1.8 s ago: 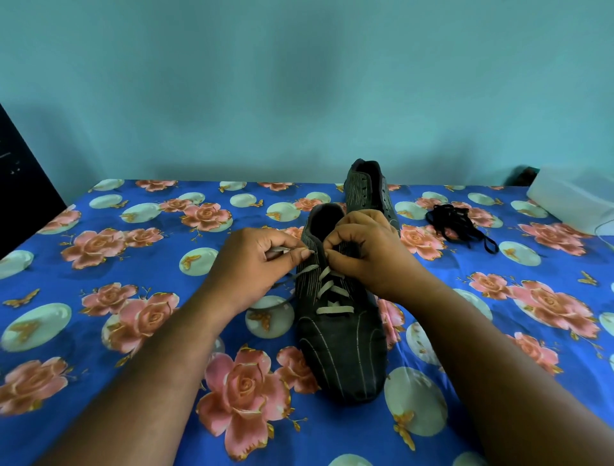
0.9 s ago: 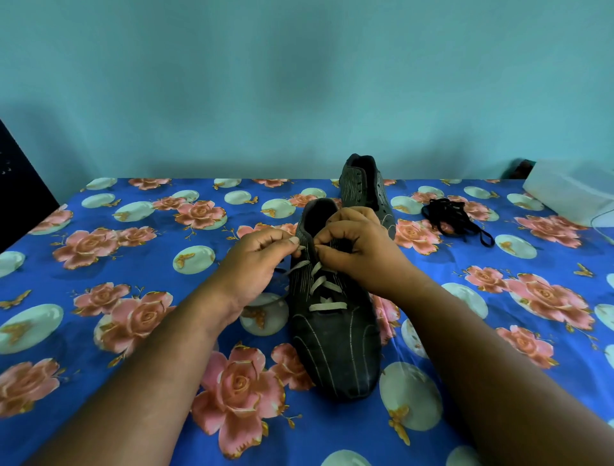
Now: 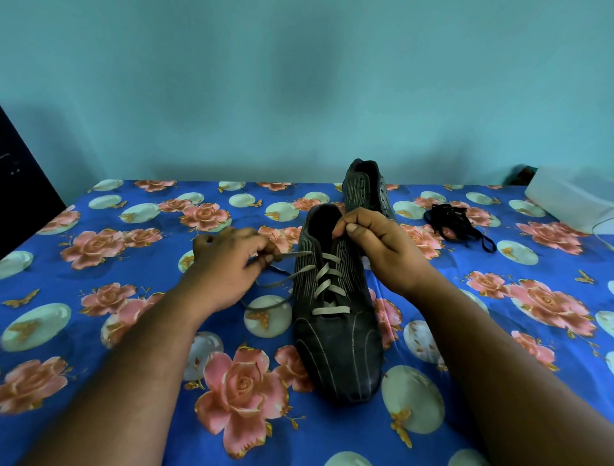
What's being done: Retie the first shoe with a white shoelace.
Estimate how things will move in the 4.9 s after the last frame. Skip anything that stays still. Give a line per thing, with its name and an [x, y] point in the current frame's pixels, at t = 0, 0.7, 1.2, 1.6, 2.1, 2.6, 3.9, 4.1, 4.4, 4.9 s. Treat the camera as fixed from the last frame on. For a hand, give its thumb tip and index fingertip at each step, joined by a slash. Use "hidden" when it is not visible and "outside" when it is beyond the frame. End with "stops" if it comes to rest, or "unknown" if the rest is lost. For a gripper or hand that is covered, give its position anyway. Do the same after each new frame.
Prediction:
white shoelace: [322, 280] [322, 278] [307, 265] [318, 267] [329, 258] [329, 261] [323, 270] [320, 271] [319, 276] [322, 277]
left hand: [270, 254]/[275, 254] [262, 225]/[259, 222] [295, 257]/[293, 254] [296, 236]/[274, 222] [325, 255]/[325, 255] [316, 258]/[314, 267] [313, 235]/[316, 240] [292, 236]/[291, 250] [298, 227]/[294, 200] [315, 234]/[320, 222]
right hand: [350, 225]/[335, 233] [348, 227]/[334, 230] [302, 269]/[305, 251] [302, 243]/[316, 251] [368, 184]/[371, 208] [460, 176]/[452, 186] [351, 196]/[336, 208] [385, 185]/[375, 194] [351, 204]/[343, 219] [330, 222]/[336, 231]

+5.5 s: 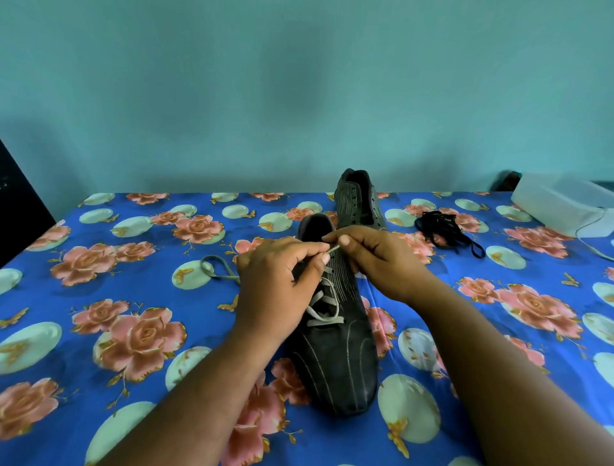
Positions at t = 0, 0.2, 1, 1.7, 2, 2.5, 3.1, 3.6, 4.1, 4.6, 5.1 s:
white shoelace: [324, 293] [326, 292] [325, 297] [325, 291] [327, 277] [318, 289] [321, 284] [321, 286] stops
left hand: [325, 253]/[328, 245] [319, 254]/[322, 250] [321, 259]/[327, 255] [334, 269]/[328, 249] [333, 284]/[327, 248] [299, 267]/[304, 254] [292, 275]/[293, 275] [305, 270]/[301, 260] [296, 272]/[302, 265] [315, 270]/[317, 253] [314, 281]/[315, 253]
right hand: [343, 235]/[327, 240] [343, 241]/[331, 246] [339, 251]/[334, 247] [377, 223]/[376, 226] [477, 201]/[473, 206] [336, 260]/[345, 262] [418, 213]/[423, 225] [342, 250]/[349, 258] [356, 239]/[356, 258] [333, 255]/[319, 242] [337, 253]/[334, 252]

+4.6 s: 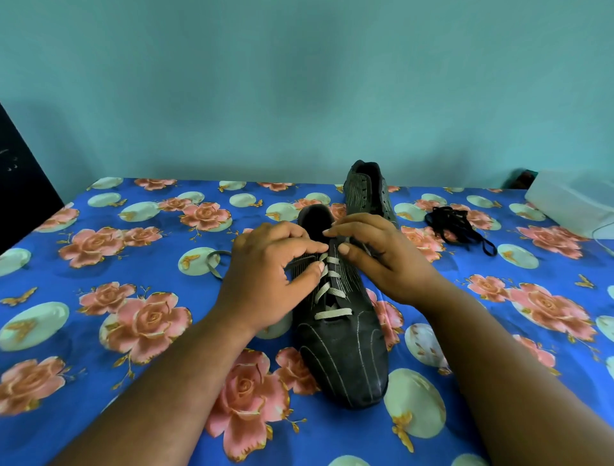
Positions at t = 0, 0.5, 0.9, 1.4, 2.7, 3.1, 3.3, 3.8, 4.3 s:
left hand: [323, 261]/[326, 244] [322, 272]/[324, 244] [329, 264]/[326, 243] [321, 257]/[313, 260] [328, 241]/[333, 240] [324, 239]/[330, 251] [328, 240]/[331, 252] [329, 240]/[332, 256] [323, 239]/[322, 234]
right hand: [342, 246]/[328, 233] [346, 245]/[343, 243] [344, 241]/[339, 241] [344, 241]/[336, 238] [348, 251]/[349, 246] [342, 241]/[351, 257] [340, 241]/[351, 254] [340, 237]/[355, 259] [350, 232]/[352, 252]

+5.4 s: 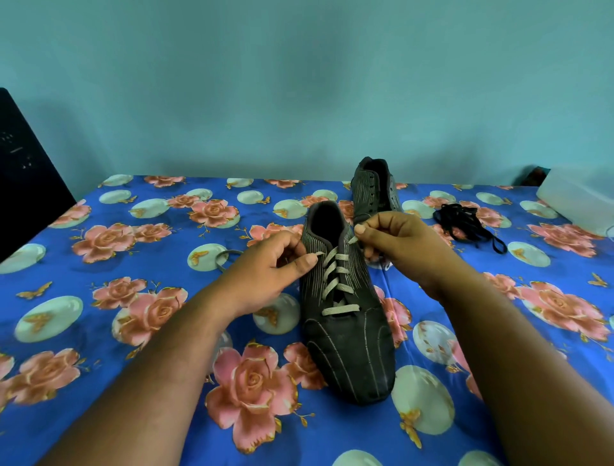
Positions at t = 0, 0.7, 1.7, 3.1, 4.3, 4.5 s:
white shoelace: [336, 276] [332, 269] [333, 346] [334, 340] stops
left hand: [315, 257]/[307, 261] [297, 242]/[296, 246] [287, 333]/[276, 335] [255, 376]/[243, 403] [247, 380]/[244, 386] [255, 404]/[248, 422]
right hand: [357, 227]/[361, 242] [361, 231]/[371, 246] [383, 314]/[385, 324] [381, 340]/[389, 336] [394, 322]/[391, 311] [389, 337]/[402, 335]

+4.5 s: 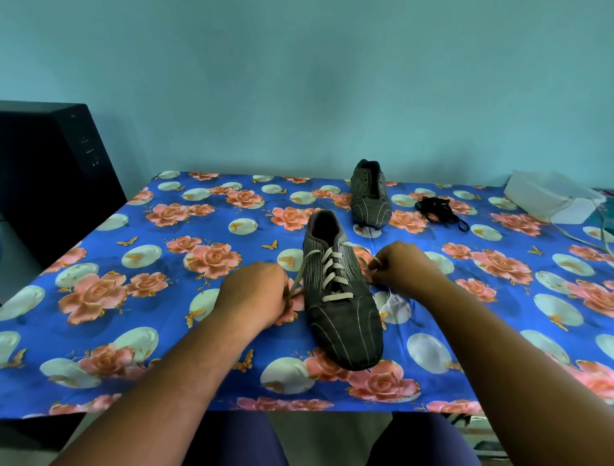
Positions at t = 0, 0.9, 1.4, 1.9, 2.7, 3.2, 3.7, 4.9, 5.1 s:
black striped shoe with white lacing: [340, 293] [340, 293] [340, 293] [340, 293] [340, 293] [340, 293] [338, 290] [270, 215] [274, 212]
white shoelace: [333, 269] [331, 257] [330, 261] [330, 264] [330, 264] [262, 187] stops
left hand: [280, 303]/[277, 310] [318, 222]/[315, 216] [298, 223]/[306, 230] [306, 229]/[312, 228] [304, 211]/[304, 209] [295, 215]/[314, 210] [328, 276]/[334, 258] [254, 195]/[263, 193] [266, 177]/[255, 167]
right hand: [370, 275]/[380, 275] [344, 210]/[342, 215] [333, 224]/[333, 221] [329, 225]/[337, 239] [328, 226]/[341, 230] [348, 219]/[346, 223] [350, 262]/[340, 258] [272, 194]/[279, 187] [284, 186]/[293, 178]

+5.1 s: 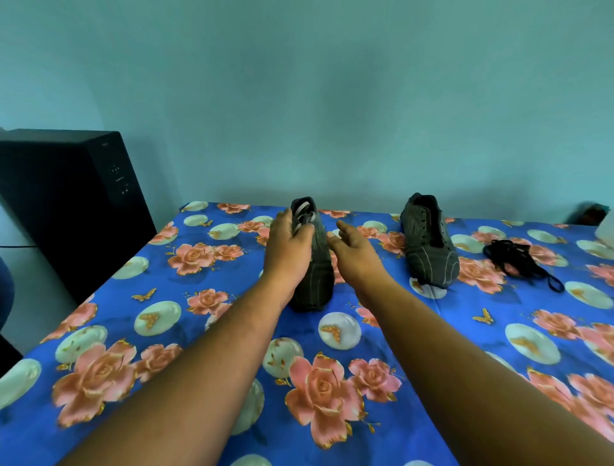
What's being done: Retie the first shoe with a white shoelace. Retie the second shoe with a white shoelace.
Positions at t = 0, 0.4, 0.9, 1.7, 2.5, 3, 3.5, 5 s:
black striped shoe without laces: [429, 241] [426, 239] [433, 243] [437, 316] [443, 380] [444, 364] stops
left hand: [309, 222]/[295, 207] [410, 238]/[391, 229] [421, 258]/[424, 252] [423, 351]/[399, 311] [435, 424]/[404, 364] outside/[589, 317] outside [565, 380]/[556, 376]
right hand: [329, 232]/[338, 219] [431, 232]/[434, 224] [444, 249]/[442, 243] [460, 343]/[464, 315] [467, 414]/[467, 373] outside outside [559, 349]/[555, 351]

